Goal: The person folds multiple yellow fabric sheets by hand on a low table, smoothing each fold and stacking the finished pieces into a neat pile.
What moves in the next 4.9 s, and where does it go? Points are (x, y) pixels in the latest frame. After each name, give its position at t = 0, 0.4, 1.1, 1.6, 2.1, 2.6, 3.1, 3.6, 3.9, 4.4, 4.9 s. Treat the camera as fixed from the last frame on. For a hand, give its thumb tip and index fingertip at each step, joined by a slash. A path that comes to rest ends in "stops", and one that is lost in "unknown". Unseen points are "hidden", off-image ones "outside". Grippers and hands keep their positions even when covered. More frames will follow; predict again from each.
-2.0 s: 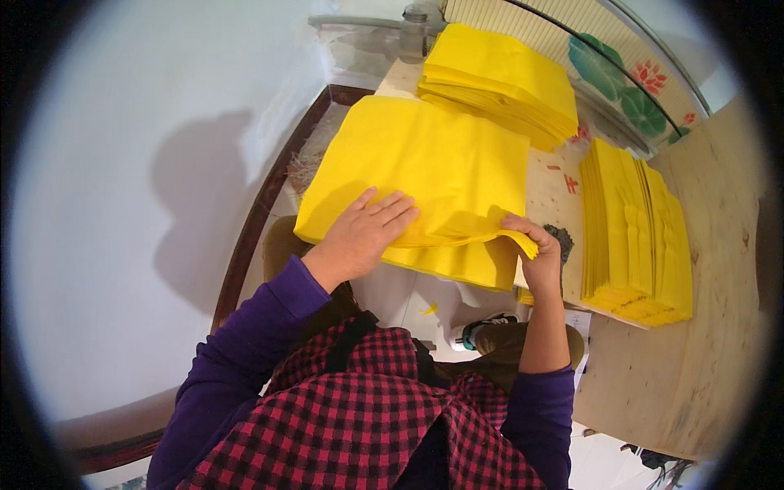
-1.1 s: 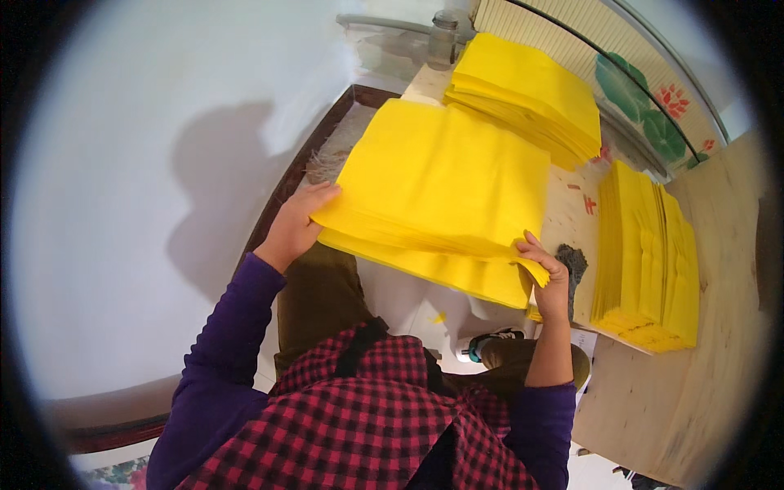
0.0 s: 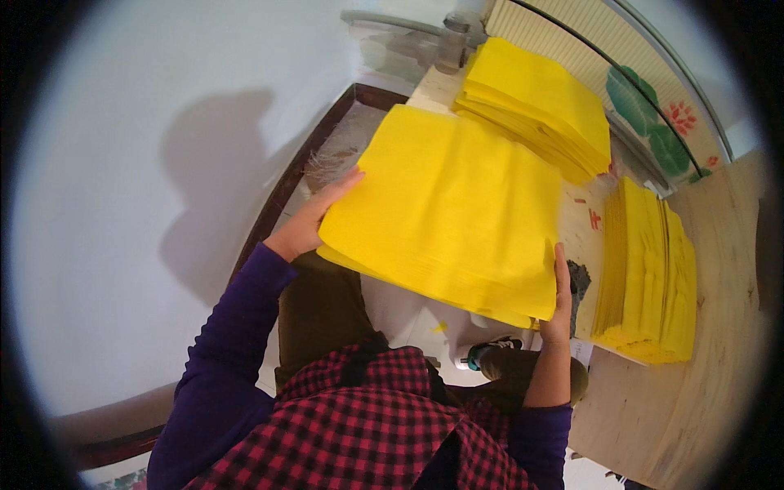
bundle of yellow fabric sheets: (447, 214) (455, 208) (458, 191) (457, 191) (457, 194) (453, 198) stops
left hand: (355, 224)/(363, 175) (348, 215)/(359, 205) (350, 169)/(358, 173) (350, 162)/(345, 183) (345, 167)/(342, 186) (348, 183)/(342, 201) (349, 191)/(339, 201) (348, 192)/(336, 201) (348, 192)/(335, 201) (349, 192)/(335, 199) (404, 208)/(405, 179)
right hand: (531, 283)/(556, 247) (530, 282)/(532, 269) (549, 251)/(545, 245) (551, 240)/(546, 235) (557, 239)/(551, 235) (542, 242)/(542, 251) (541, 249)/(542, 256) (546, 250)/(562, 240) (479, 244)/(505, 208) (451, 234)/(479, 201) (494, 240)/(524, 214)

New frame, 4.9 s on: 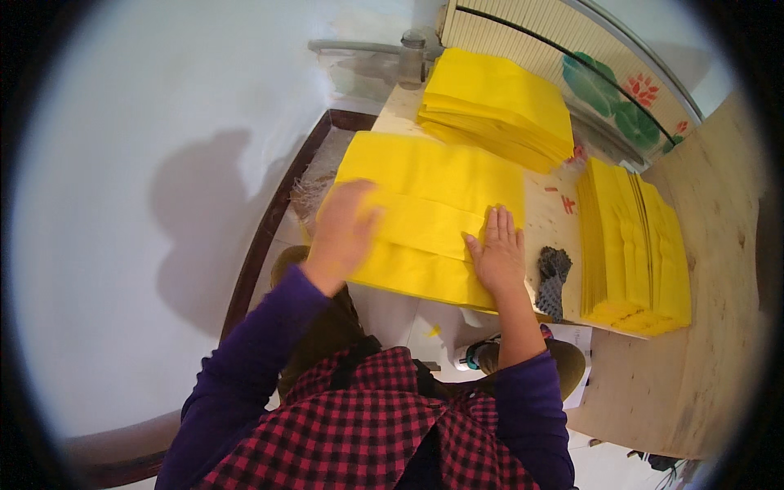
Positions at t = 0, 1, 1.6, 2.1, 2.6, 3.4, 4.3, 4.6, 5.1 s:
right hand: (469, 237)/(495, 209) (448, 232)/(476, 198) (478, 244)/(507, 221) (487, 242)/(518, 223) (484, 259)/(510, 233) (539, 277)/(516, 275) (532, 250)/(524, 259) (532, 220)/(522, 226) (525, 208)/(527, 203)

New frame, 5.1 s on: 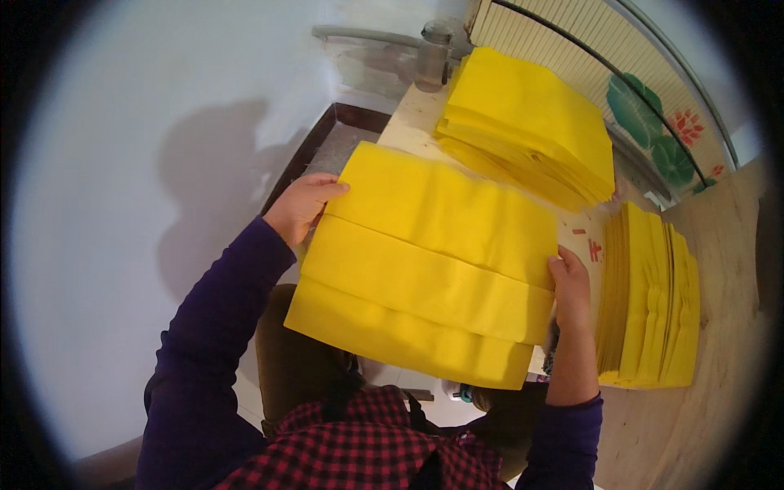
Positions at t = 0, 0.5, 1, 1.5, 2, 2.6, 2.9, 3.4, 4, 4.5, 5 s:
left hand: (345, 185)/(354, 189) (359, 179)/(362, 177) (355, 177)/(360, 172) (352, 178)/(355, 176) (347, 178)/(350, 175) (343, 185)/(351, 175) (340, 186)/(348, 177) (329, 205)/(336, 201) (328, 212)/(336, 205) (328, 211)/(337, 205) (333, 186)/(356, 177)
right hand: (550, 257)/(552, 247) (549, 245)/(549, 236) (547, 246)/(547, 235) (544, 248)/(546, 242) (549, 248)/(550, 243) (548, 252)/(549, 240) (548, 252)/(549, 246) (546, 271)/(543, 268) (538, 279)/(542, 273) (537, 278)/(540, 271) (533, 279)/(535, 272)

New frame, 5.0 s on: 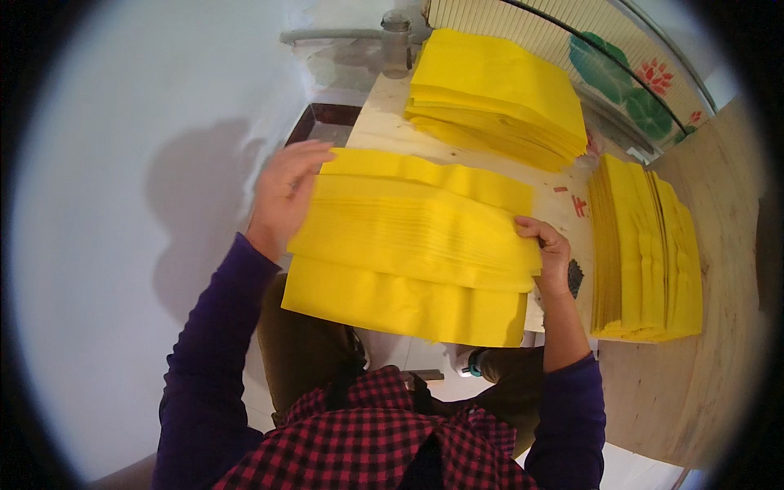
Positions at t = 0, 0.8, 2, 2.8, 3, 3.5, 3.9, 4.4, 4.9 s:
left hand: (312, 171)/(331, 159) (428, 233)/(437, 197) (430, 232)/(438, 199) (436, 231)/(441, 200) (436, 231)/(441, 200) (436, 233)/(441, 201) (438, 234)/(441, 203) (438, 238)/(440, 209) (437, 238)/(437, 214)
right hand: (519, 238)/(520, 231) (517, 227)/(517, 210) (504, 325)/(510, 299) (420, 304)/(442, 259) (427, 292)/(451, 256) (417, 258)/(431, 238) (440, 250)/(452, 222) (442, 250)/(451, 221) (460, 253)/(473, 232)

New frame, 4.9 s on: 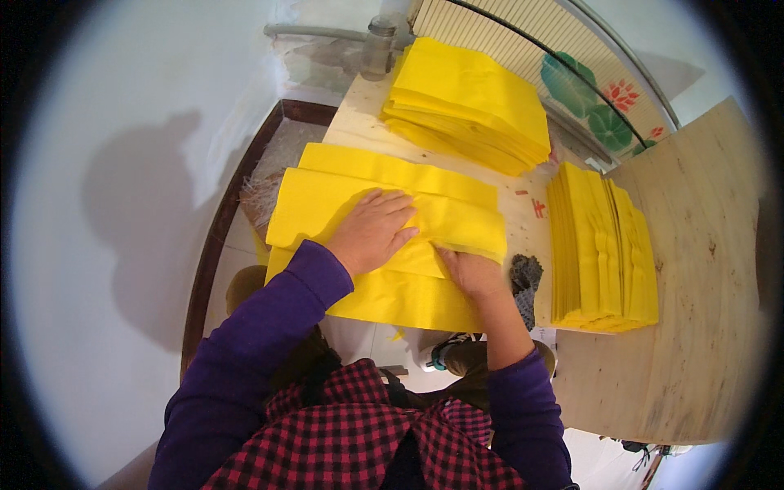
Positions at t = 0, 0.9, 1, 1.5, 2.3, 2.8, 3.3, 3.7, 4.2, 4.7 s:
left hand: (411, 232)/(410, 210) (413, 237)/(415, 206) (415, 237)/(414, 206) (406, 235)/(413, 207) (414, 236)/(412, 206) (360, 209)/(345, 173) (337, 200)/(322, 164) (399, 211)/(395, 183) (406, 212)/(405, 186) (430, 224)/(430, 199)
right hand: (430, 247)/(441, 229) (486, 267)/(504, 241) (515, 264)/(530, 248) (396, 225)/(421, 192) unknown

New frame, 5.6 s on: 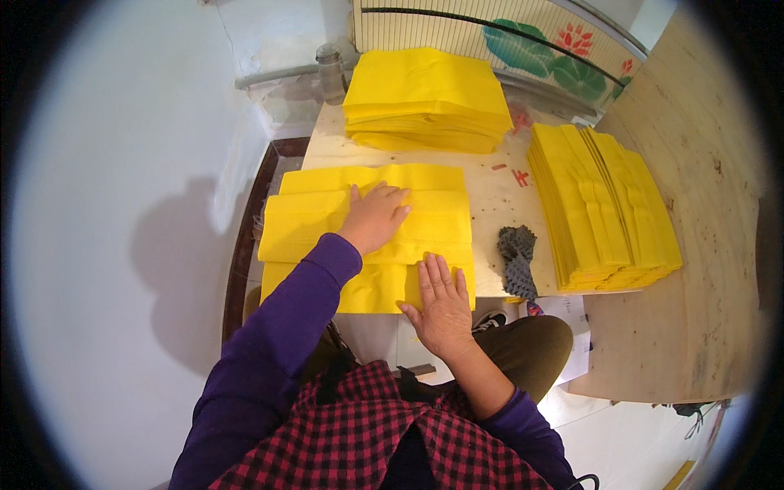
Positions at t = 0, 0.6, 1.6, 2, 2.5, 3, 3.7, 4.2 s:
bundle of yellow fabric sheets: (370, 227) (366, 229) (365, 231) (374, 233) (368, 228) (372, 224) (352, 231) (311, 124)
left hand: (405, 210)/(402, 193) (408, 225)/(403, 197) (356, 208)/(342, 181) (319, 211)/(297, 189) (289, 215)/(269, 193) (322, 228)/(302, 205) (271, 247)/(256, 222) (265, 188)/(259, 142)

